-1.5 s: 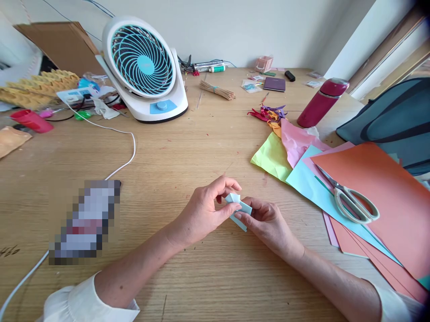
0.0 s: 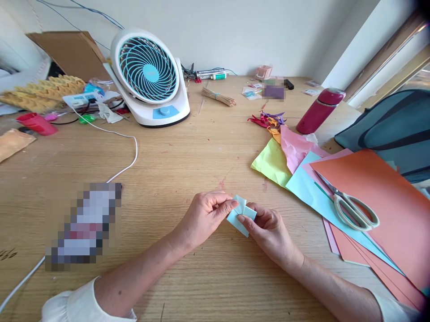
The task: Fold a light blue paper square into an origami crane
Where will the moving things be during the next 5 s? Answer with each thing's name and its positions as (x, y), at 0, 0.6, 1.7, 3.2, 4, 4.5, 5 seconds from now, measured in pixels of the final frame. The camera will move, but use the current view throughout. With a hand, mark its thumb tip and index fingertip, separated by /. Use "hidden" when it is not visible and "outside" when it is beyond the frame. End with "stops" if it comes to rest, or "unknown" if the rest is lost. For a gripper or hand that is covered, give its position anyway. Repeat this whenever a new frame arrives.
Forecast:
light blue folded origami paper: (241, 214) (239, 216) (242, 212) (236, 194) (245, 191) (240, 195) (229, 191)
left hand: (239, 201)/(226, 220) (246, 211)/(241, 216) (241, 206)/(230, 214) (239, 187)/(229, 198) (233, 189)/(240, 191) (241, 198)/(233, 197) (234, 190)/(224, 198)
right hand: (236, 220)/(247, 228) (234, 221)/(240, 228) (237, 219)/(242, 225) (247, 203)/(241, 224) (247, 202)/(252, 207) (243, 205)/(245, 216) (240, 210)/(241, 225)

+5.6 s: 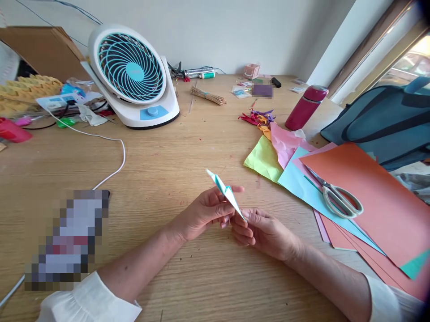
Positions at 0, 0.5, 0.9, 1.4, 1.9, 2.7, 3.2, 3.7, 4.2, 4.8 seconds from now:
light blue folded origami paper: (226, 192) (213, 178) (208, 177) (208, 177) (207, 180) (207, 181) (209, 181) (221, 182) (235, 199) (239, 201)
white-handled scissors: (333, 194) (328, 190) (330, 191) (262, 224) (262, 227) (262, 225) (294, 195) (325, 197) (331, 200) (331, 200)
left hand: (236, 207)/(243, 196) (230, 193)/(228, 196) (228, 192)/(226, 191) (229, 192)/(227, 190) (234, 195)/(233, 196) (234, 195)/(234, 199) (233, 193)/(230, 196) (237, 202)/(236, 205) (238, 221)/(243, 223) (237, 201)/(231, 211)
right hand: (242, 212)/(246, 229) (325, 196)/(323, 190) (334, 196)/(339, 197) (261, 229)/(268, 232) (261, 231)/(268, 235) (265, 230)/(270, 234) (292, 204)/(300, 205) (296, 199)/(292, 190) (238, 192)/(239, 199) (237, 205)/(243, 199)

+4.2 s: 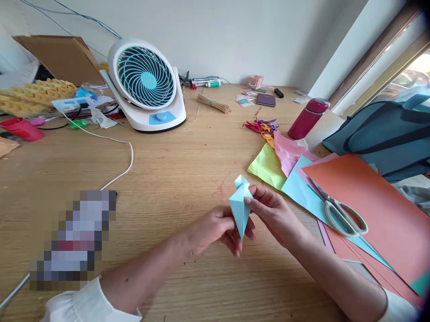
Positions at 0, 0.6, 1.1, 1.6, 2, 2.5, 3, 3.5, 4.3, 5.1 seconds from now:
light blue folded origami paper: (241, 205) (244, 207) (241, 208) (239, 208) (241, 224) (233, 236) (235, 241) (245, 228) (240, 220) (241, 221)
left hand: (243, 226)/(248, 229) (242, 207)/(236, 216) (238, 207)/(236, 214) (225, 205)/(239, 184) (232, 208)/(241, 205) (234, 213)/(238, 218) (235, 224)/(234, 228) (246, 244)/(237, 235) (239, 237)/(239, 241) (238, 225)/(243, 224)
right hand: (245, 198)/(245, 205) (243, 211)/(248, 205) (243, 210)/(243, 200) (247, 204)/(247, 196) (245, 206)/(243, 209) (253, 228)/(237, 226) (254, 231)/(240, 233) (255, 225)/(243, 226) (263, 228)/(253, 230) (253, 216)/(251, 219)

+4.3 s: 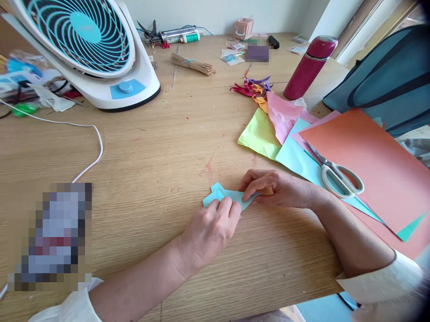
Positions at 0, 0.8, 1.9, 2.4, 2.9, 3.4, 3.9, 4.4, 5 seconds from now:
light blue folded origami paper: (230, 197) (231, 198) (231, 198) (230, 207) (227, 214) stops
left hand: (230, 214)/(230, 217) (228, 202)/(234, 200) (230, 200)/(238, 199) (229, 202)/(233, 202) (224, 200)/(245, 186) (221, 198)/(242, 184) (221, 199)/(244, 183) (220, 198)/(236, 186) (224, 198)/(232, 189)
right hand: (255, 202)/(244, 205) (243, 192)/(242, 195) (253, 193)/(244, 183) (238, 193)/(231, 188) (237, 189)/(231, 187) (235, 188)/(233, 188) (237, 185)/(231, 189) (237, 185)/(231, 182) (238, 182)/(238, 186)

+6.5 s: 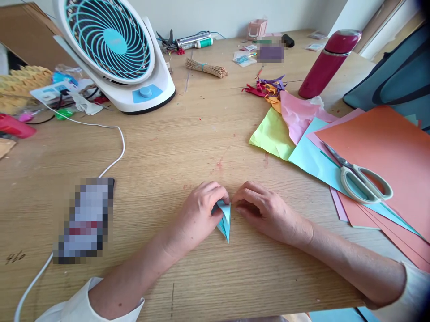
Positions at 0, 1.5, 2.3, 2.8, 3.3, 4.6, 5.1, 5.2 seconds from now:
light blue folded origami paper: (225, 218) (221, 217) (226, 220) (225, 224) (231, 210) (235, 208) stops
left hand: (216, 205)/(228, 207) (223, 217)/(228, 216) (224, 222)/(233, 218) (223, 214)/(229, 210) (233, 201)/(232, 204) (228, 199)/(228, 207) (227, 200)/(230, 205) (229, 203)/(232, 206)
right hand: (242, 205)/(233, 207) (231, 209)/(234, 213) (235, 207)/(235, 217) (240, 210)/(232, 217) (242, 208)/(239, 207) stops

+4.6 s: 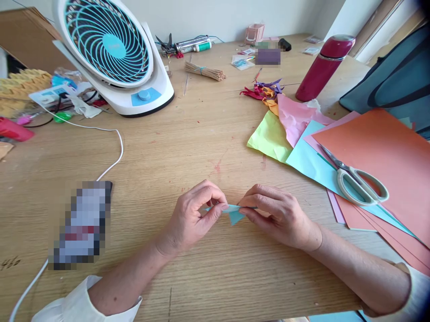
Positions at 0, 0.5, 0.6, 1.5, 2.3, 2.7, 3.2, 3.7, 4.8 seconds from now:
light blue folded origami paper: (232, 212) (234, 210) (235, 211) (231, 210) (231, 206) (234, 211) (223, 206) (221, 187) (226, 224)
left hand: (225, 203)/(225, 211) (224, 204)/(227, 209) (227, 206)/(230, 210) (223, 202)/(225, 211) (221, 198)/(223, 205) (226, 202)/(228, 206) (213, 190)/(213, 200) (205, 180)/(206, 171) (231, 203)/(216, 217)
right hand: (243, 211)/(239, 212) (243, 207)/(240, 209) (241, 209)/(238, 210) (241, 202)/(242, 206) (244, 197)/(247, 204) (241, 202)/(244, 209) (239, 200)/(245, 209) (243, 197)/(255, 208) (233, 213)/(246, 225)

